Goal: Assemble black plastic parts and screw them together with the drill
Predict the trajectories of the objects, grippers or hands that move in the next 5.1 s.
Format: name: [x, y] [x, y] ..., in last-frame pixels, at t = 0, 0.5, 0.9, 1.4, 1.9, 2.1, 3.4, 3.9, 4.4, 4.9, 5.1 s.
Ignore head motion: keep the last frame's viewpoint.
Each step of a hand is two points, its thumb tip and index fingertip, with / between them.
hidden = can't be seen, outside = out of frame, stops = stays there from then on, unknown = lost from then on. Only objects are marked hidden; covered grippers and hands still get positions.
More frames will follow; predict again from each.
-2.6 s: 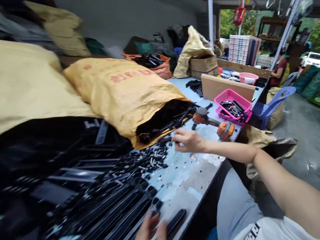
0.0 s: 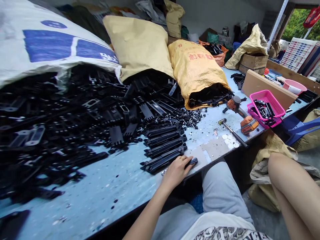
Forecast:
long black plastic strip: [183, 166] [183, 166] [182, 165] [183, 168] [180, 172] [179, 172] [184, 166] [188, 161] [190, 162] [191, 162] [194, 160]
flat black plastic bar: hidden hidden hidden [205, 169] [199, 164] [198, 164] [208, 160] stops
left hand: [194, 163]/[194, 158] [194, 163]/[194, 159] [194, 164]/[194, 159] [195, 165]/[198, 158] [198, 171]/[195, 161] [198, 172]/[194, 163] [171, 168]/[172, 163] [174, 172]/[178, 161] [181, 169]/[184, 161] [200, 167]/[199, 157] [203, 166]/[200, 158]

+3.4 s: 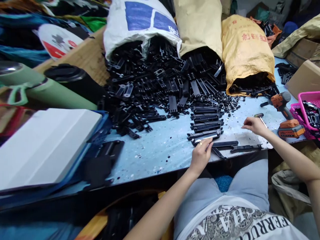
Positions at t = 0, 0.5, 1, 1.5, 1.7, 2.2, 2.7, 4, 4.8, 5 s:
long black plastic strip: [222, 145] [225, 142] [227, 143] [226, 142] [228, 142] [227, 173] [230, 209] hidden hidden hidden
flat black plastic bar: [246, 149] [246, 149] [246, 149] [242, 146] [241, 146] [240, 177] [240, 217] hidden hidden hidden
left hand: [212, 143]/[213, 139] [212, 146]/[217, 139] [219, 146]/[222, 140] [233, 150]/[234, 141] [236, 150]/[234, 142] [226, 169]/[220, 169] unknown
right hand: [242, 127]/[243, 126] [238, 140]/[238, 142] [239, 139]/[238, 139] [238, 149]/[235, 140] [241, 151]/[236, 143] [245, 182]/[249, 167] [215, 171]/[214, 162] [252, 133]/[251, 135] [247, 131]/[247, 134] [246, 131]/[246, 135]

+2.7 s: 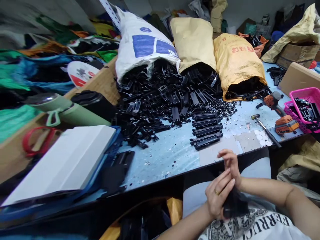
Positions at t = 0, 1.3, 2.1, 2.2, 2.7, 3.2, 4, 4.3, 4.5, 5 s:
right hand: [216, 168]/[214, 161] [248, 132]/[249, 135] [244, 131]/[245, 135] [244, 132]/[244, 135] [242, 130]/[243, 134] [240, 133]/[241, 137] stops

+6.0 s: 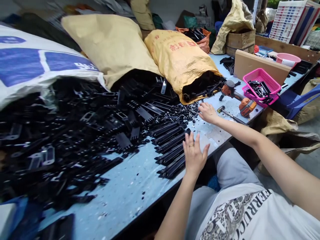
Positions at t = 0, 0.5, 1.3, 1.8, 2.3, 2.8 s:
left hand: [206, 145]/[198, 134] [219, 145]/[224, 141] [270, 156]/[262, 147] [211, 157]/[209, 151] [194, 154]/[183, 146] [179, 136]/[166, 134]
right hand: [199, 113]/[199, 112] [213, 77]/[209, 82] [239, 75]/[234, 75] [220, 83]/[225, 83] unknown

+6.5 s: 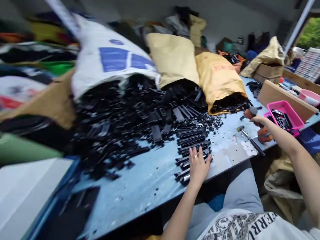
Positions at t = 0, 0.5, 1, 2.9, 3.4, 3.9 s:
orange cordless drill: hidden [213, 110] [180, 119] [191, 157] [210, 116] [213, 118]
left hand: [209, 156]/[200, 149] [209, 138]/[199, 133] [211, 141]/[198, 134] [216, 155]/[204, 146] [211, 173]/[204, 158] [211, 171]/[203, 157]

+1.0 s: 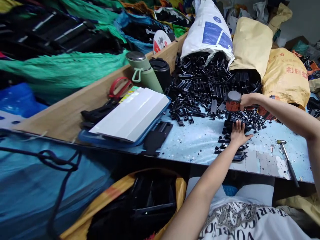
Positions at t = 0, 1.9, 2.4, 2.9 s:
orange cordless drill: [247, 105] [248, 143] [273, 116] [274, 119]
left hand: [253, 136]/[243, 123] [256, 152]/[246, 137] [242, 163]/[242, 147] [243, 161]/[242, 146]
right hand: [243, 112]/[243, 110] [243, 156]/[241, 150] [263, 121]/[263, 119] [265, 126]/[266, 125]

